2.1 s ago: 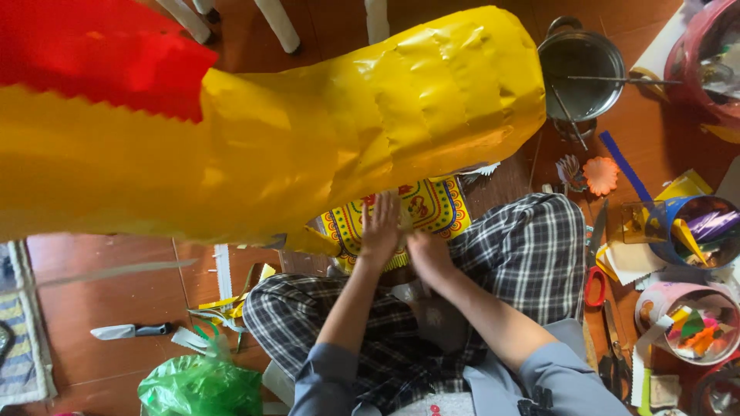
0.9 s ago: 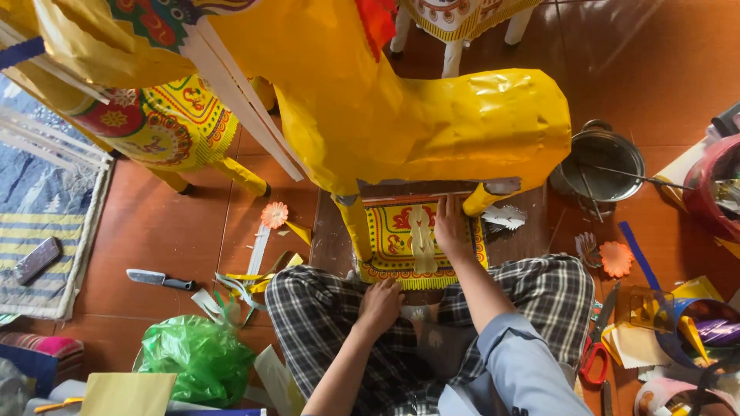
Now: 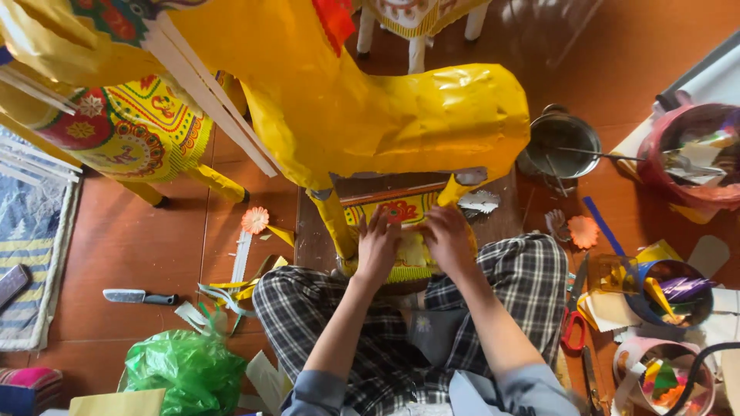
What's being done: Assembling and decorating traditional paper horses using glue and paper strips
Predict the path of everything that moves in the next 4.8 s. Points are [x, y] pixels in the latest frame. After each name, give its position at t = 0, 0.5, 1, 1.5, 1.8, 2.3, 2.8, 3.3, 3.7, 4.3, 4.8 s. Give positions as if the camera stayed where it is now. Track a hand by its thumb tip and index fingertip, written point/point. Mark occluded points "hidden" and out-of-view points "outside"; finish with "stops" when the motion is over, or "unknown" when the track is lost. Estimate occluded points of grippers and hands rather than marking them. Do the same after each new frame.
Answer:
yellow paper horse with red mane: [353, 116] [353, 116] [353, 116] [353, 116] [353, 116] [353, 116] [353, 116] [329, 136] [331, 133] [333, 138] [340, 144]
yellow patterned paper saddle panel: [410, 243] [476, 291] [455, 240] [444, 227] [443, 219] [439, 202] [446, 200] [447, 196] [444, 195] [441, 194] [449, 202]
left hand: [397, 240]/[398, 223] [402, 249]/[403, 248] [357, 227]/[360, 230] [341, 201]/[355, 213] [337, 200]/[336, 206] [334, 195]/[328, 200] [355, 190]/[354, 189] [485, 130]/[447, 103] [478, 129]/[444, 106] [478, 126]/[445, 107] [483, 136]/[453, 107]
right hand: [421, 230]/[422, 219] [526, 237]/[527, 215] [574, 192]/[564, 184] [539, 173]/[542, 177] [536, 159]/[543, 164] [536, 157]/[543, 162] [533, 156]/[540, 162] [531, 155]/[537, 161] [541, 153]/[550, 155] [557, 168]/[555, 152] [529, 174]/[535, 162]

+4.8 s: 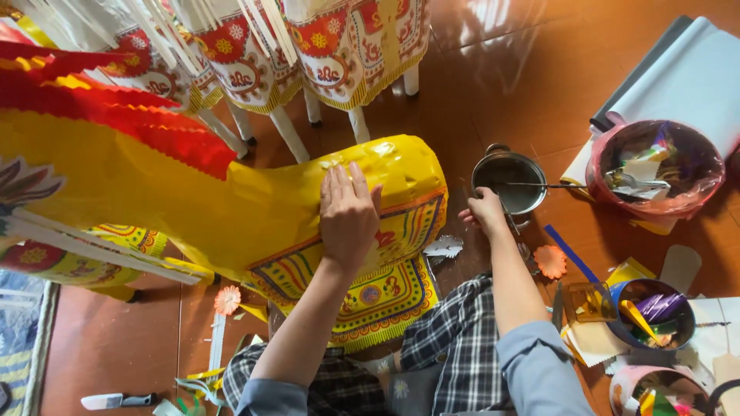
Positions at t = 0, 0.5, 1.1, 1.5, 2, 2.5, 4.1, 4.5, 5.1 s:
yellow paper horse with red mane: [254, 214] [256, 208] [255, 210] [229, 226] [230, 226] [227, 229] [303, 226] [293, 237] [317, 216]
yellow patterned paper saddle panel: [364, 248] [355, 248] [348, 255] [342, 259] [334, 275] [330, 271] hidden hidden hidden
left hand: [382, 185]/[353, 165] [380, 183]/[351, 164] [378, 185]/[349, 159] [230, 268]/[186, 260] [260, 264]/[149, 231] [250, 273]/[150, 240] unknown
right hand: [469, 201]/[474, 188] [433, 196]/[435, 186] [441, 181]/[445, 172] [404, 237]/[396, 221] [294, 281]/[278, 270] [330, 265]/[316, 249] [285, 276]/[302, 244] [277, 269]/[279, 241] [289, 230]/[308, 209]

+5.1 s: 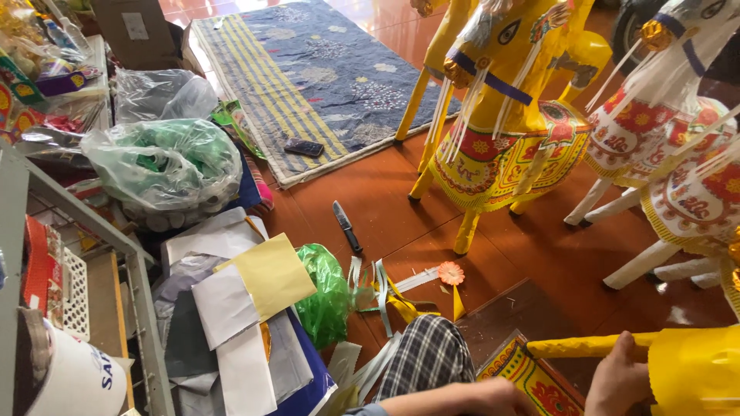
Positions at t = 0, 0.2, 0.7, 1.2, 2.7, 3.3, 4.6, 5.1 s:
yellow paper horse with red mane: [694, 372] [708, 378] [693, 335] [694, 359] outside outside stops
left hand: [526, 411]/[530, 407] [514, 354]/[518, 351] [495, 318]/[498, 315] [499, 345]/[495, 312] [517, 391]/[515, 363] [514, 385]/[512, 364] outside unknown
right hand: [632, 335]/[667, 347] [640, 342]/[677, 344] [685, 392]/[693, 363] unknown

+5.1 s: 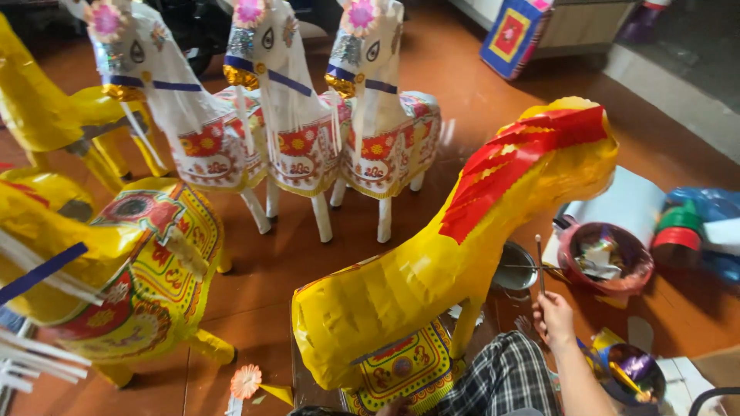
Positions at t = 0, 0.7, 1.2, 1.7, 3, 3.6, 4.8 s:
yellow paper horse with red mane: [428, 272] [428, 272] [440, 260] [437, 260] [426, 258] [429, 268] [468, 270]
thin glue applicator stick: [541, 275] [728, 164] outside outside outside [546, 283] [543, 290]
red serrated paper mane: [503, 162] [503, 162] [562, 130] [533, 125] [522, 126] [531, 111] [521, 157]
right hand: [539, 293]/[541, 293] [738, 224]/[739, 218] outside outside outside [543, 283]/[542, 277] [582, 130]/[560, 115]

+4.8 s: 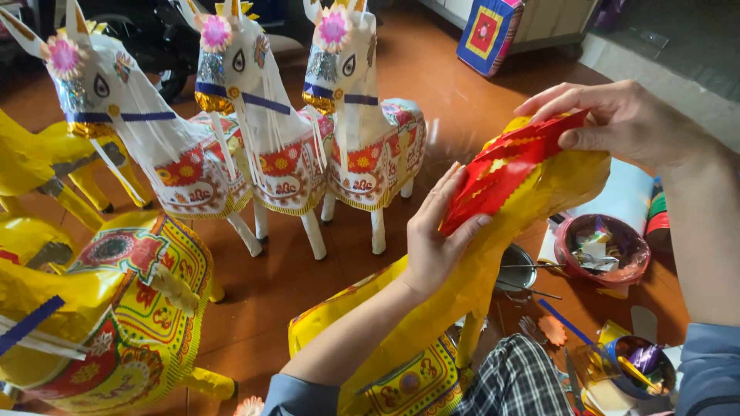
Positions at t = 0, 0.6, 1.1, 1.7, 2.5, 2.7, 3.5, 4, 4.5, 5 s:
yellow paper horse with red mane: [462, 277] [454, 280] [445, 284] [467, 286] [469, 289] [468, 291] [458, 290] [466, 291] [456, 297] [453, 291]
red serrated paper mane: [503, 168] [498, 172] [494, 175] [504, 160] [499, 170] [496, 169] [486, 170] [484, 171] [488, 165] [483, 162]
left hand: [487, 219]/[463, 172] [448, 188]/[454, 163] [458, 165]/[463, 173] [473, 200]/[463, 166] [463, 238]/[451, 202] [460, 243]/[447, 208] [448, 251]/[436, 224] [439, 243]/[435, 237] [439, 241]/[438, 243] [437, 241]/[437, 245]
right hand: [560, 141]/[536, 126] [560, 138]/[533, 126] [557, 138]/[532, 126] [553, 141]/[528, 125] [557, 138]/[536, 124] [555, 137]/[534, 123] [592, 103]/[577, 84] [569, 131]/[553, 104] [558, 123]/[539, 91] [529, 104]/[511, 86]

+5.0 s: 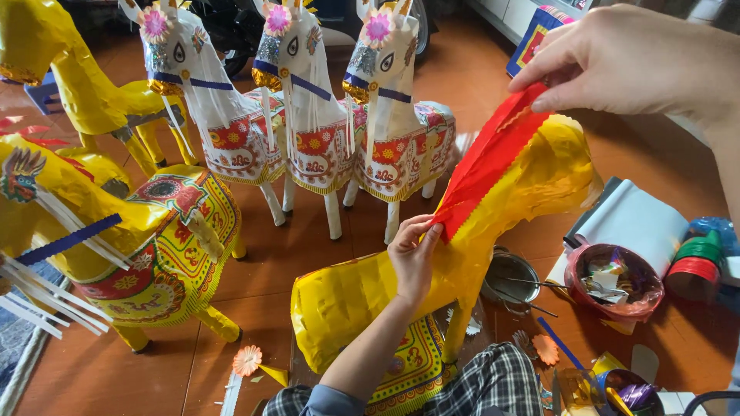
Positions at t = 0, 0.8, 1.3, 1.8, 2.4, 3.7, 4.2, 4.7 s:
yellow paper horse with red mane: [445, 272] [445, 273] [449, 273] [452, 275] [454, 272] [419, 273] [401, 271] [446, 255]
red serrated paper mane: [488, 156] [494, 158] [489, 162] [490, 161] [485, 158] [457, 195] [453, 192] [482, 150]
left hand: [439, 225]/[438, 228] [438, 227]/[436, 229] [437, 227]/[436, 226] [436, 228]/[434, 227] [438, 227]/[436, 224] [456, 227]/[436, 189] [447, 225]/[430, 199] [435, 225]/[419, 203]
right hand: [530, 106]/[519, 90] [549, 107]/[545, 103] [564, 127]/[548, 120] [561, 142]/[550, 126] [562, 144]/[552, 127] unknown

